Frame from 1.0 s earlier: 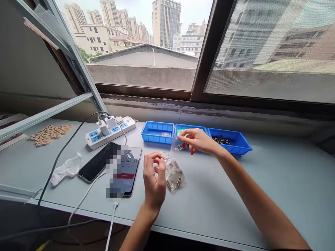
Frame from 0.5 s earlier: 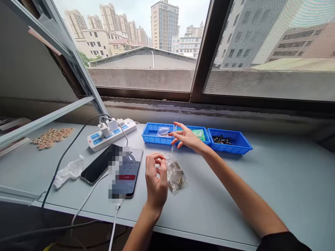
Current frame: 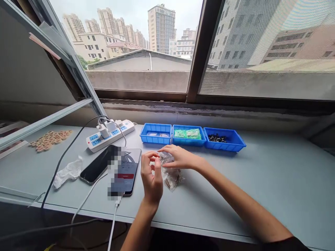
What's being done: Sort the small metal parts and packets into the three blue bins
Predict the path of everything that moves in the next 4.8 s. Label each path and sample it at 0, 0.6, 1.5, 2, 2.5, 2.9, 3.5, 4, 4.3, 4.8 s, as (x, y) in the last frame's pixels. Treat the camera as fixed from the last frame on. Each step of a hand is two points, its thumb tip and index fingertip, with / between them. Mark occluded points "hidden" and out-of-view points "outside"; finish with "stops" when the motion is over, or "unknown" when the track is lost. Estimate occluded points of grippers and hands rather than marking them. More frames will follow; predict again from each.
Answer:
small clear packet of metal pins: (166, 158) (167, 158) (168, 155) (170, 154) (173, 154) (171, 155) (164, 146) (165, 134) stops
left hand: (156, 158)/(159, 159) (161, 158)/(163, 158) (166, 156)/(164, 158) (166, 157)/(167, 161) (168, 158)/(166, 159) (165, 157)/(165, 159) stops
right hand: (163, 166)/(157, 155) (160, 164)/(155, 153) (173, 163)/(172, 158) (174, 159)/(175, 158) (177, 165)/(180, 170) (176, 163)/(177, 167) (167, 149)/(166, 149) (169, 134)/(170, 124) (176, 143)/(173, 142) (178, 165)/(182, 162)

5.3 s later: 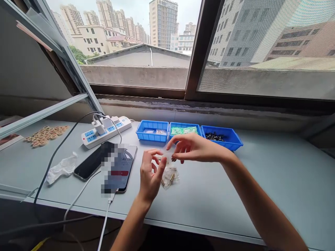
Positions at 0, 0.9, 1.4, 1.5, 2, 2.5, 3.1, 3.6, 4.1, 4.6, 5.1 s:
small clear packet of metal pins: (170, 158) (167, 155) (164, 153) (166, 151) (168, 128) hidden hidden hidden hidden hidden hidden
small clear packet of metal pins: hidden hidden hidden hidden (164, 161) (164, 161) (164, 157) (164, 154) (163, 157) (167, 135) (156, 126)
left hand: (165, 157)/(163, 157) (165, 159)/(166, 165) (160, 157)/(161, 161) (157, 155)/(157, 156) (155, 156)/(155, 155) (156, 157)/(156, 156) (160, 158)/(160, 156) (165, 158)/(163, 162) (164, 158)/(162, 157) (159, 157)/(159, 156) (156, 157)/(160, 157)
right hand: (173, 160)/(168, 155) (171, 156)/(169, 156) (169, 154)/(169, 156) (169, 150)/(168, 151) (170, 133)/(168, 126) (163, 156)/(161, 146) (169, 163)/(167, 154) (169, 161)/(164, 155) (169, 158)/(171, 163) (170, 137)/(173, 137) (163, 130)/(160, 127)

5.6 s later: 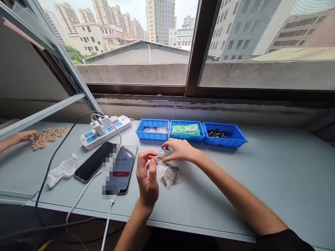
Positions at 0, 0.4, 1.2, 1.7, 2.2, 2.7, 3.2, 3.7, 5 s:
small clear packet of metal pins: (164, 154) (162, 153) (164, 159) (169, 157) (172, 156) (170, 161) (165, 155) (143, 131) hidden
left hand: (151, 159)/(157, 157) (155, 160)/(159, 158) (158, 160)/(162, 157) (170, 160)/(168, 164) (167, 161)/(169, 164) (166, 160)/(167, 162) (156, 161)/(159, 158) (153, 161)/(155, 158) (170, 160)/(172, 158)
right hand: (163, 161)/(162, 151) (163, 156)/(164, 150) (176, 158)/(176, 158) (175, 162)/(175, 157) (181, 160)/(180, 168) (173, 168)/(171, 164) (171, 154)/(171, 153) (152, 133)/(151, 131) (179, 162)/(171, 161)

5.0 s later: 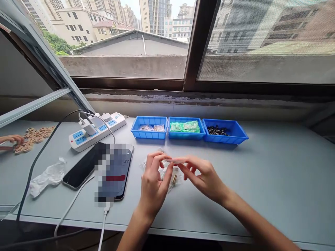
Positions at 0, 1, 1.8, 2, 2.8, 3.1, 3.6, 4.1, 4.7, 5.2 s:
small clear packet of metal pins: (174, 162) (177, 164) (180, 147) (167, 142) hidden hidden hidden hidden hidden hidden
small clear packet of metal pins: hidden hidden hidden hidden (172, 180) (174, 178) (179, 170) (182, 166) (178, 169) (175, 168)
left hand: (169, 163)/(171, 160) (170, 164)/(170, 163) (165, 166)/(170, 164) (164, 168)/(170, 165) (151, 167)/(158, 166) (155, 167)/(161, 166) (166, 166)/(171, 166) (175, 165)/(173, 166) (170, 168)/(170, 165) (167, 176)/(170, 177)
right hand: (180, 165)/(170, 164) (186, 161)/(182, 166) (183, 146)/(180, 146) (170, 140)/(167, 140) (172, 179)/(170, 164) (173, 187)/(174, 172) (178, 166)/(175, 167) (181, 157)/(178, 159) (182, 166)/(182, 172) (176, 167)/(172, 165)

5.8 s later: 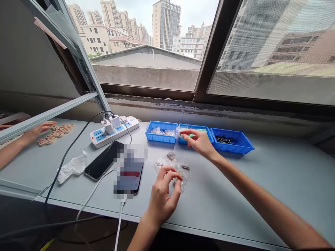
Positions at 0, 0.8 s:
right hand: (181, 135)/(178, 136) (185, 175)/(185, 164)

